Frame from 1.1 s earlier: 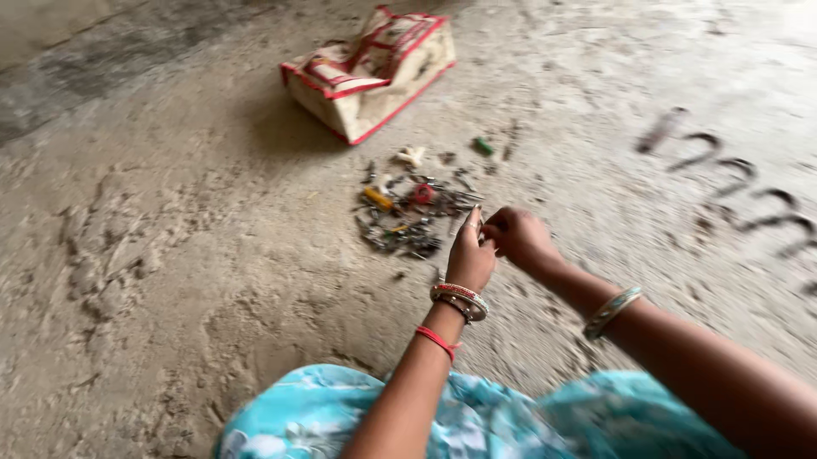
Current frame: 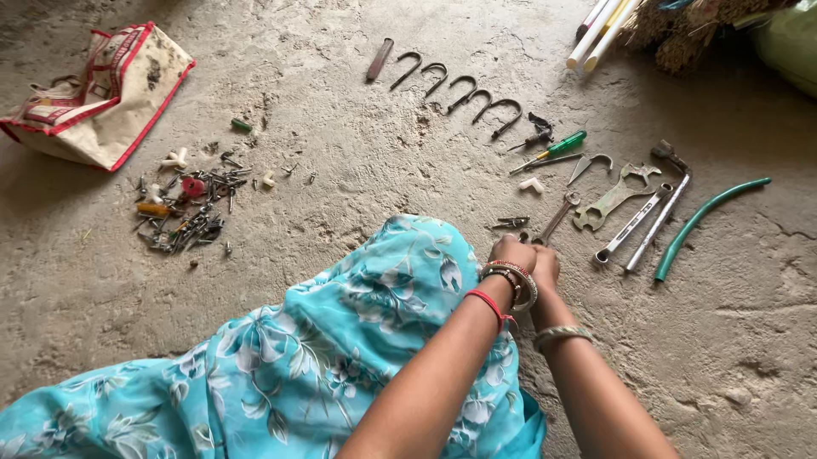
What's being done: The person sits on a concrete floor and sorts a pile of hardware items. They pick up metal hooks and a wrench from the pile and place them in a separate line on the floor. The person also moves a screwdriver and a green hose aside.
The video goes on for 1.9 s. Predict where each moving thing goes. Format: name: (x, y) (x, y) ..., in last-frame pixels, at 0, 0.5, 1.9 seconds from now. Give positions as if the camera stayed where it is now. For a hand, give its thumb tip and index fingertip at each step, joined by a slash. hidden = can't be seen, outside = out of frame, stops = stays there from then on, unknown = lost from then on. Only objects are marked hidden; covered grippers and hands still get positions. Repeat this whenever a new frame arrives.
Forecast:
left hand: (526, 247)/(518, 236) (542, 204)/(546, 187) (360, 201)/(367, 167)
right hand: (528, 249)/(524, 251) (510, 226)/(502, 230) (353, 191)/(359, 167)

